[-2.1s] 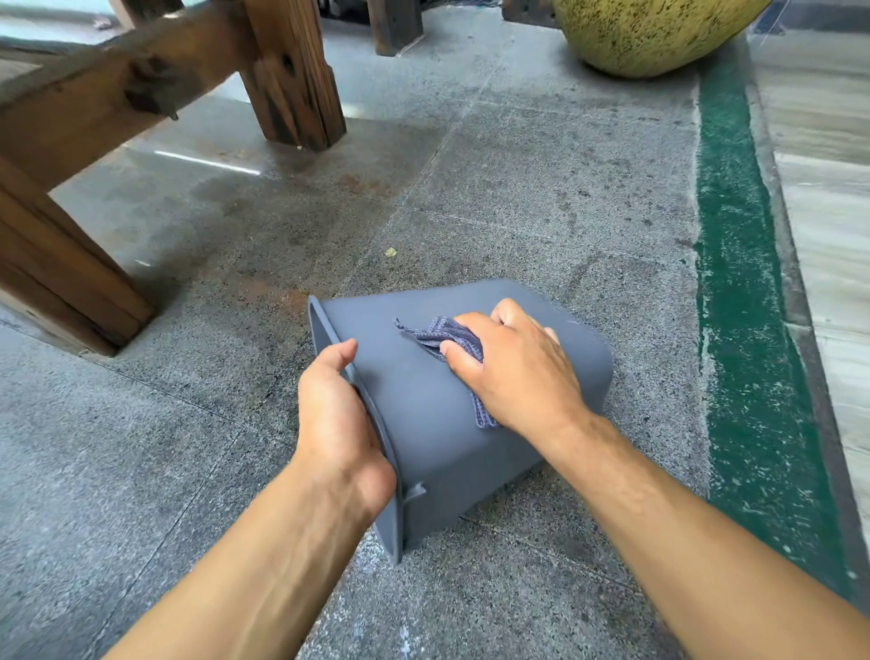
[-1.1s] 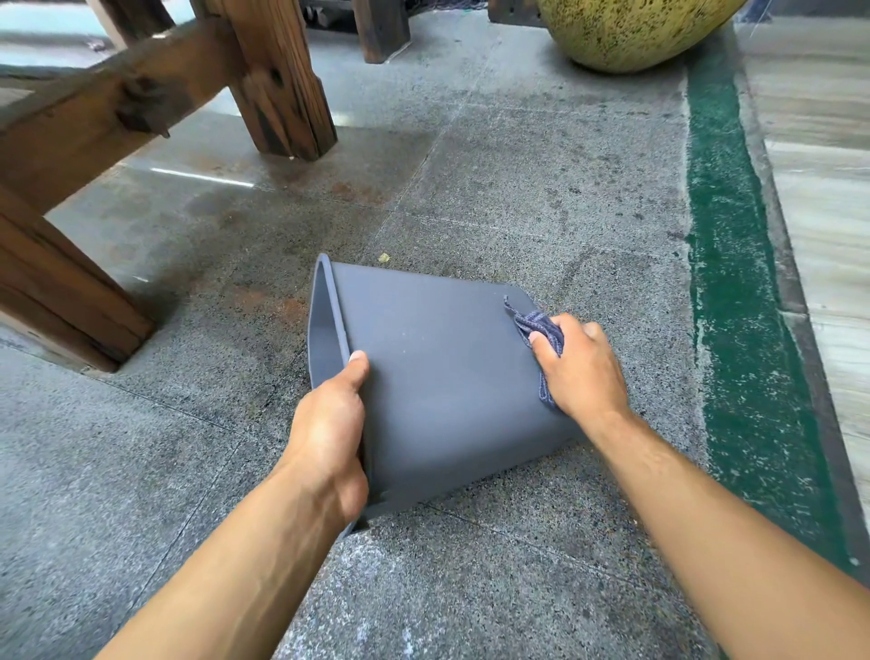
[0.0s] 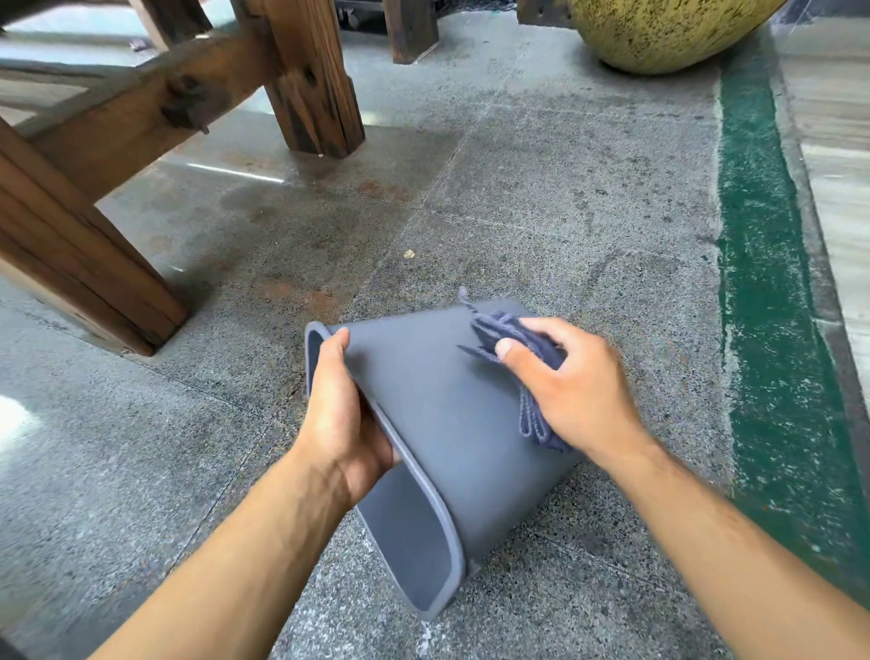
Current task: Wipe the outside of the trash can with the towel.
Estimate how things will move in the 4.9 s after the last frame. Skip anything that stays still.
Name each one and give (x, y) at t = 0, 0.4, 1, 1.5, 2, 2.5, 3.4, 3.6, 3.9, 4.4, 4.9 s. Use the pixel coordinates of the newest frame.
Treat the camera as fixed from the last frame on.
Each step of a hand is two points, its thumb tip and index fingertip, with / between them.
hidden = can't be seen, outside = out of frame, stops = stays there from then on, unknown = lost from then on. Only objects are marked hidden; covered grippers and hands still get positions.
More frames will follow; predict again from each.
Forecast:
gray plastic trash can: (442, 429) (465, 421) (465, 422) (451, 427) (450, 441) (476, 453) (511, 461) (510, 462) (507, 464) (494, 466) (499, 458)
purple-blue towel: (521, 357) (410, 385) (405, 368) (461, 339) (543, 331) (614, 346) (412, 328) (432, 332) (470, 318) (532, 307) (587, 300)
left hand: (354, 326)/(422, 340) (350, 319)/(419, 339) (342, 328)/(415, 334) (334, 338)/(397, 350) (330, 347)/(394, 359) (329, 324)/(426, 351) (370, 303)/(447, 316) (375, 304)/(463, 330) (389, 310)/(472, 351) (403, 323)/(446, 353) (393, 317)/(439, 349)
right hand: (498, 347)/(502, 332) (393, 384)/(404, 360) (400, 367)/(414, 347) (453, 333)/(462, 319) (541, 326)/(553, 319) (608, 327)/(616, 321) (404, 327)/(418, 307) (423, 320)/(437, 314) (464, 307)/(474, 305) (528, 293)/(532, 287) (583, 290)/(587, 285)

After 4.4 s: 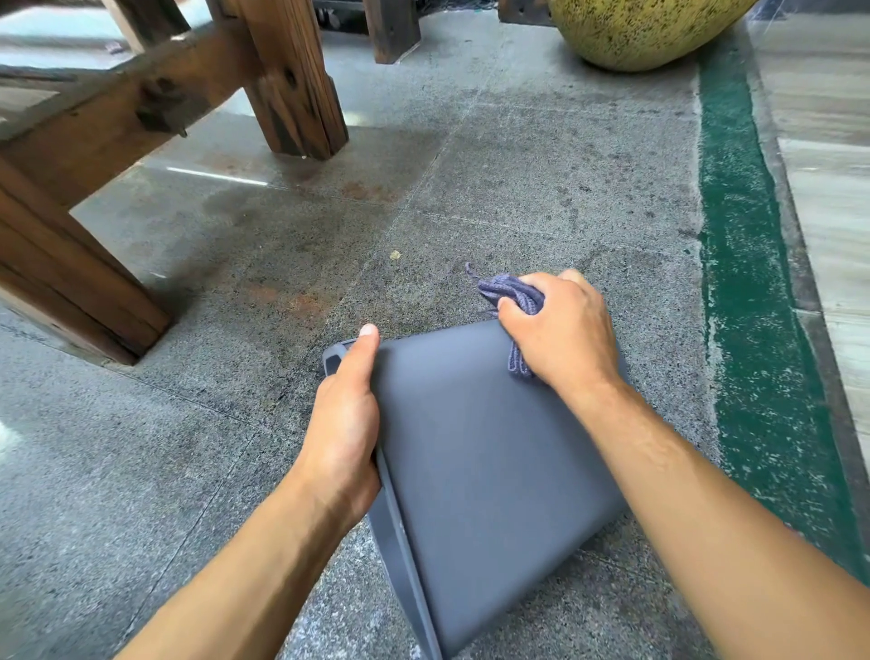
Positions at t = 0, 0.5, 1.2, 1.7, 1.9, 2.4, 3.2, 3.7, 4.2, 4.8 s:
gray plastic trash can: (478, 467) (484, 459) (475, 447) (446, 450) (443, 447) (451, 430) (486, 316) (369, 356) (306, 335) (286, 328)
purple-blue towel: (515, 305) (570, 297) (627, 361) (580, 416) (570, 431) (572, 388) (660, 317) (512, 334) (431, 317) (418, 328)
left hand: (384, 325)/(429, 354) (373, 319)/(422, 350) (334, 306)/(407, 342) (325, 301)/(375, 321) (314, 294)/(372, 310) (311, 277)/(371, 309) (363, 345)/(355, 298) (221, 321)/(185, 277) (184, 325)/(139, 313) (187, 382)/(224, 381)
right hand: (511, 292)/(515, 285) (566, 287)/(570, 282) (629, 364)/(626, 323) (552, 396)/(525, 389) (503, 428)/(506, 402) (528, 409)/(512, 366) (596, 203)/(604, 234) (466, 266)/(470, 276) (385, 244)/(401, 255) (398, 243)/(410, 282)

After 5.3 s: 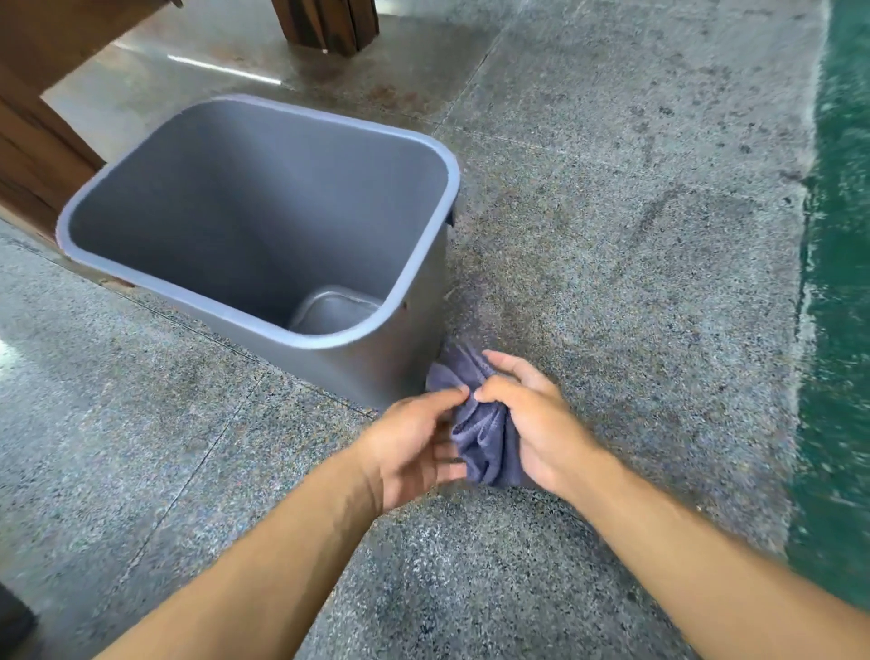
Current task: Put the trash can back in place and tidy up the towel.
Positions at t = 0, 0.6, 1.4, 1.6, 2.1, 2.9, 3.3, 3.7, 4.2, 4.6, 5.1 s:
purple-blue towel: (477, 416) (493, 542) hidden hidden hidden hidden hidden hidden hidden hidden hidden
left hand: (468, 389)/(480, 404) (520, 530)/(505, 510) unknown
right hand: (476, 402)/(478, 364) (509, 563)/(496, 505) unknown

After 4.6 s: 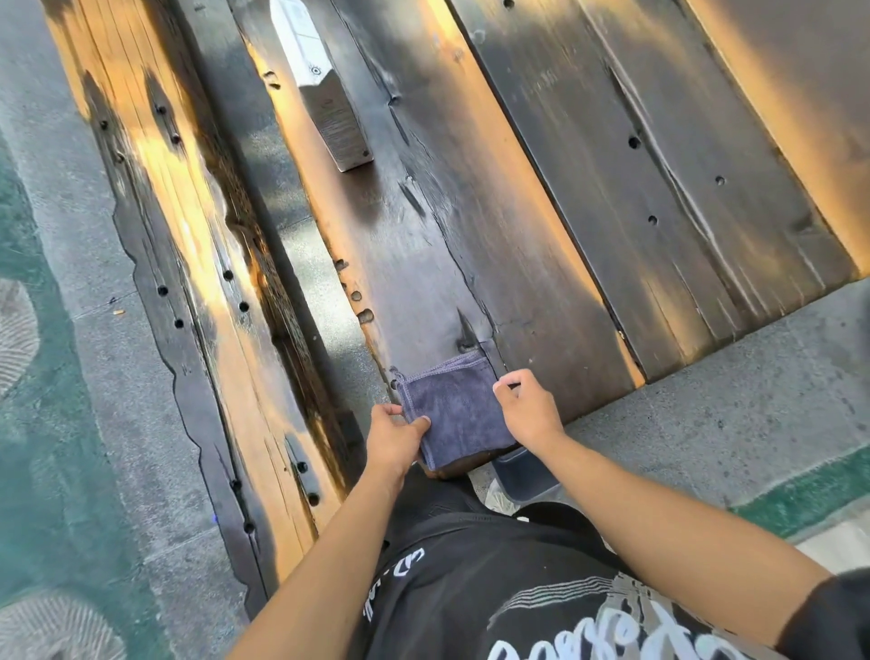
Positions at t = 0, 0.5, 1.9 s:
left hand: (430, 418)/(404, 413) (439, 463)/(417, 448) (439, 446)/(432, 395)
right hand: (498, 384)/(501, 386) (515, 430)/(518, 418) (485, 401)/(479, 381)

